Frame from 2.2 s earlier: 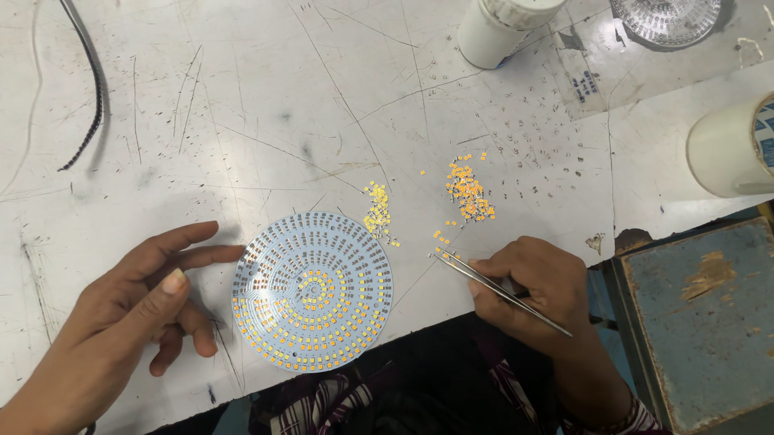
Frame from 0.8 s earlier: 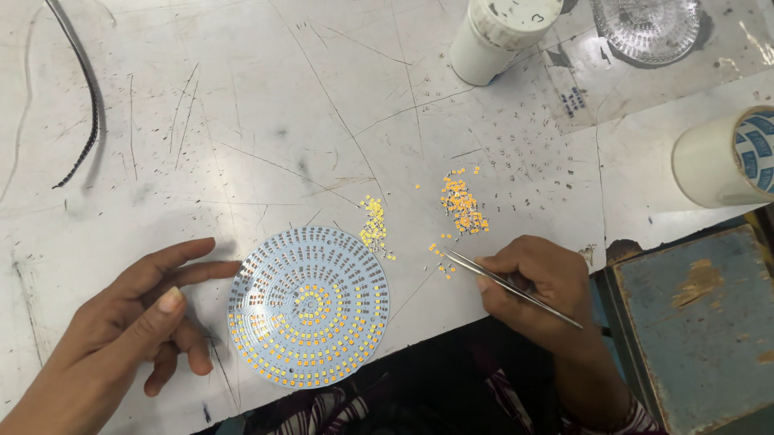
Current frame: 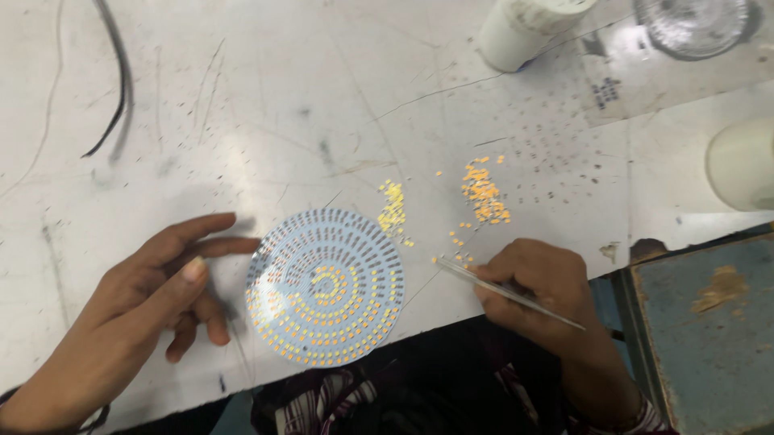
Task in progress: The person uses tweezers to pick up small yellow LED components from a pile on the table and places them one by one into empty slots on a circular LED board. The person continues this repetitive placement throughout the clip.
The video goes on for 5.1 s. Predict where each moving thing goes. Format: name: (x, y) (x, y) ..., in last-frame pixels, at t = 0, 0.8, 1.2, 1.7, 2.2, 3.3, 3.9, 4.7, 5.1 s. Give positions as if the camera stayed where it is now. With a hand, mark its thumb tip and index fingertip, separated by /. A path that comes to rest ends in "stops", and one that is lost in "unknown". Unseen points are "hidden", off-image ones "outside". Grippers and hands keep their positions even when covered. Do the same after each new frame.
metal tweezers: (510, 294) (480, 320) (527, 273) (521, 273) (490, 306) (526, 273) (491, 299) (518, 283) (538, 272)
small yellow-orange LED chip: hidden hidden (454, 233) (448, 235) (410, 289) hidden hidden hidden hidden
small yellow-orange LED chip: hidden hidden hidden hidden hidden (455, 240) (412, 285) hidden hidden
right hand: (479, 290)/(483, 274) (451, 323)/(452, 300) (497, 265)/(499, 249) (491, 266)/(493, 245) (462, 313)/(457, 295) (496, 268)/(499, 249) (465, 308)/(459, 289) (486, 286)/(483, 267) (508, 268)/(510, 249)

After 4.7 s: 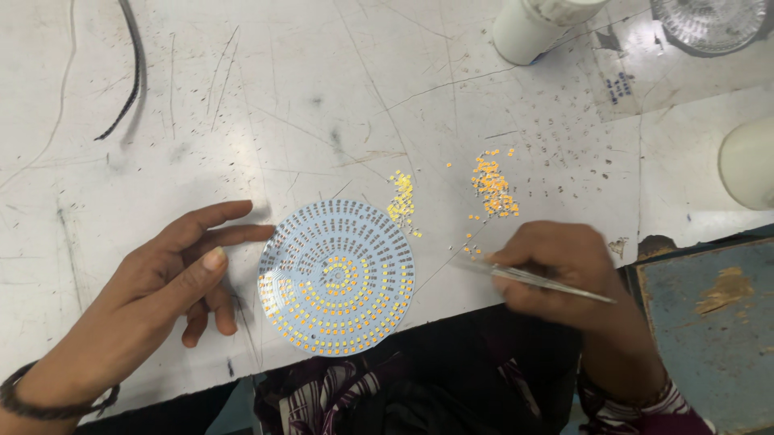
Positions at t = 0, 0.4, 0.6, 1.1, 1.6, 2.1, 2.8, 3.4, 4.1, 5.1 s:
metal tweezers: (533, 279) (554, 269) (549, 268) (521, 281) (490, 287) (560, 268) (548, 270) (491, 279) (560, 269) (506, 270)
small yellow-orange LED chip: hidden (475, 236) (475, 236) (438, 270) (411, 278) hidden hidden hidden hidden hidden
small yellow-orange LED chip: hidden hidden hidden hidden hidden (478, 249) (466, 253) (413, 274) hidden hidden
small yellow-orange LED chip: hidden hidden hidden hidden hidden hidden hidden hidden (479, 249) (426, 267)
right hand: (500, 282)/(498, 263) (523, 264)/(525, 245) (518, 265)/(519, 247) (493, 295)/(485, 275) (462, 295)/(453, 277) (530, 273)/(526, 256) (517, 277)/(511, 261) (465, 287)/(455, 272) (534, 276)/(529, 256) (482, 282)/(471, 264)

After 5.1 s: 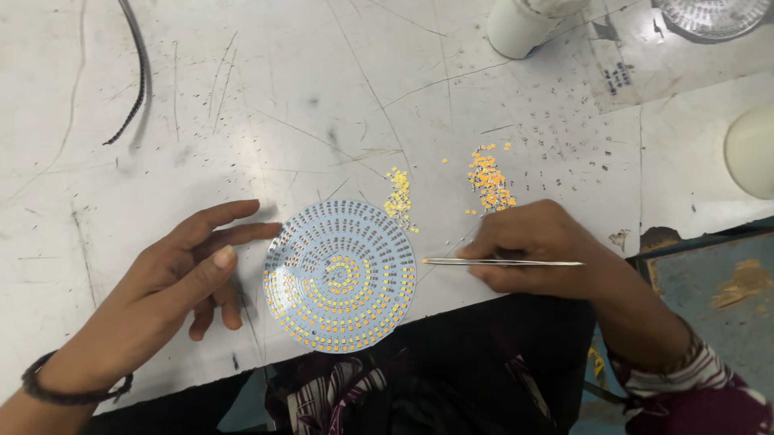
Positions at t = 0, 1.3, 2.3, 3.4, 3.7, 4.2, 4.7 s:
metal tweezers: (504, 262) (556, 270) (481, 248) (549, 229) (541, 232) (502, 250) (494, 256)
small yellow-orange LED chip: (472, 251) (472, 251) (408, 261) hidden hidden hidden hidden
small yellow-orange LED chip: hidden hidden hidden (471, 207) (467, 209) (424, 258) (418, 264)
left hand: (226, 252)/(248, 208) (230, 253)/(247, 212) (233, 256)/(255, 211) (254, 261)/(261, 221) (255, 263)/(264, 217) stops
right hand: (481, 275)/(469, 257) (526, 277)/(525, 262) (457, 266)/(450, 253) (518, 230)/(515, 213) (514, 234)/(508, 215) (480, 265)/(470, 255) (472, 272)/(459, 258)

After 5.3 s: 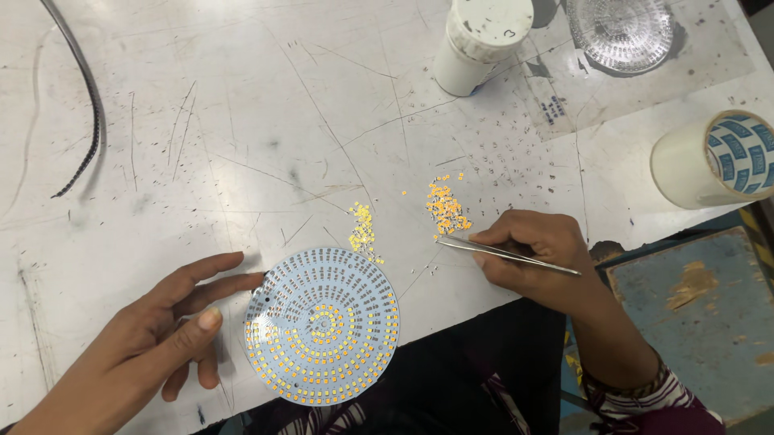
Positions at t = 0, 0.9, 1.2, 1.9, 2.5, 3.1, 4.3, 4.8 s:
metal tweezers: (509, 256) (502, 265) (484, 318) (421, 363) (515, 132) (440, 239) (458, 253) (472, 265)
small yellow-orange LED chip: (437, 238) (431, 250) (402, 304) (349, 339) hidden hidden hidden hidden
left hand: (220, 310)/(230, 263) (213, 315)/(225, 270) (207, 324)/(227, 268) (212, 320)/(230, 265) (220, 295)/(231, 256) (222, 302)/(227, 256) (212, 309)/(235, 248) (228, 302)/(237, 258)
right hand: (482, 257)/(480, 243) (477, 270)/(473, 252) (453, 319)/(450, 309) (394, 356)/(395, 343) (494, 122)/(477, 115) (420, 237)/(411, 232) (444, 240)/(431, 245) (456, 264)/(443, 263)

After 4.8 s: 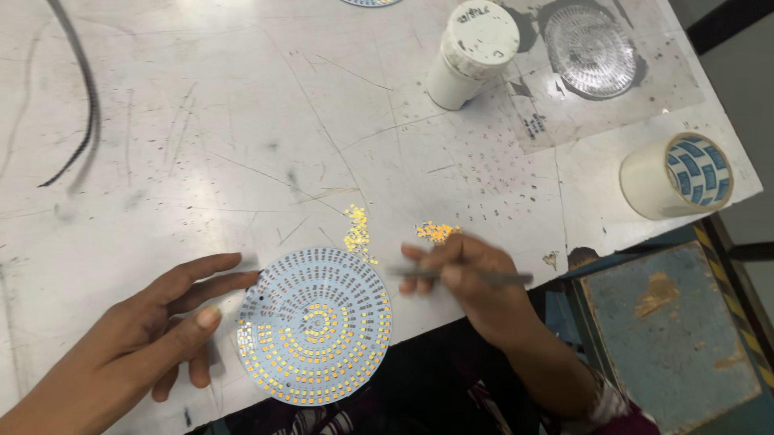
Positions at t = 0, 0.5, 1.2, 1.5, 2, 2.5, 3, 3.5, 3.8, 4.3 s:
metal tweezers: (460, 274) (487, 297) (482, 313) (451, 329) (440, 308) (449, 331) (416, 344) (465, 310) (456, 306) (461, 304)
small yellow-orange LED chip: hidden hidden (374, 264) (374, 264) (377, 266) (370, 305) (338, 336) hidden hidden hidden
left hand: (216, 312)/(223, 268) (217, 311)/(224, 263) (208, 315)/(224, 267) (209, 317)/(224, 272) (209, 318)/(226, 274) (206, 324)/(227, 273) (203, 323)/(225, 272) (207, 317)/(224, 268) stops
right hand: (445, 273)/(432, 273) (496, 292)/(473, 279) (459, 303)/(454, 286) (424, 320)/(425, 297) (413, 293)/(416, 279) (412, 326)/(411, 309) (387, 352)/(385, 334) (430, 303)/(429, 286) (428, 297)/(428, 278) (430, 304)/(429, 288)

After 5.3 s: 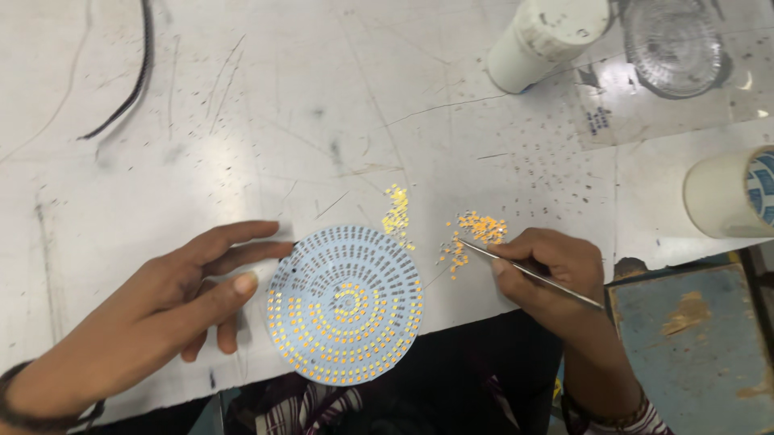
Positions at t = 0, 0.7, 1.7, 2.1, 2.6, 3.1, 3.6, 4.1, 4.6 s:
metal tweezers: (531, 274) (513, 259) (454, 301) (545, 293) (521, 302) (527, 301) (524, 305) (520, 305) (516, 306)
right hand: (493, 265)/(490, 249) (488, 252)/(488, 233) (430, 307)/(421, 293) (514, 289)/(510, 275) (492, 297)/(492, 278) (496, 296)/(494, 277) (495, 303)/(492, 282) (494, 304)/(491, 283) (490, 307)/(485, 285)

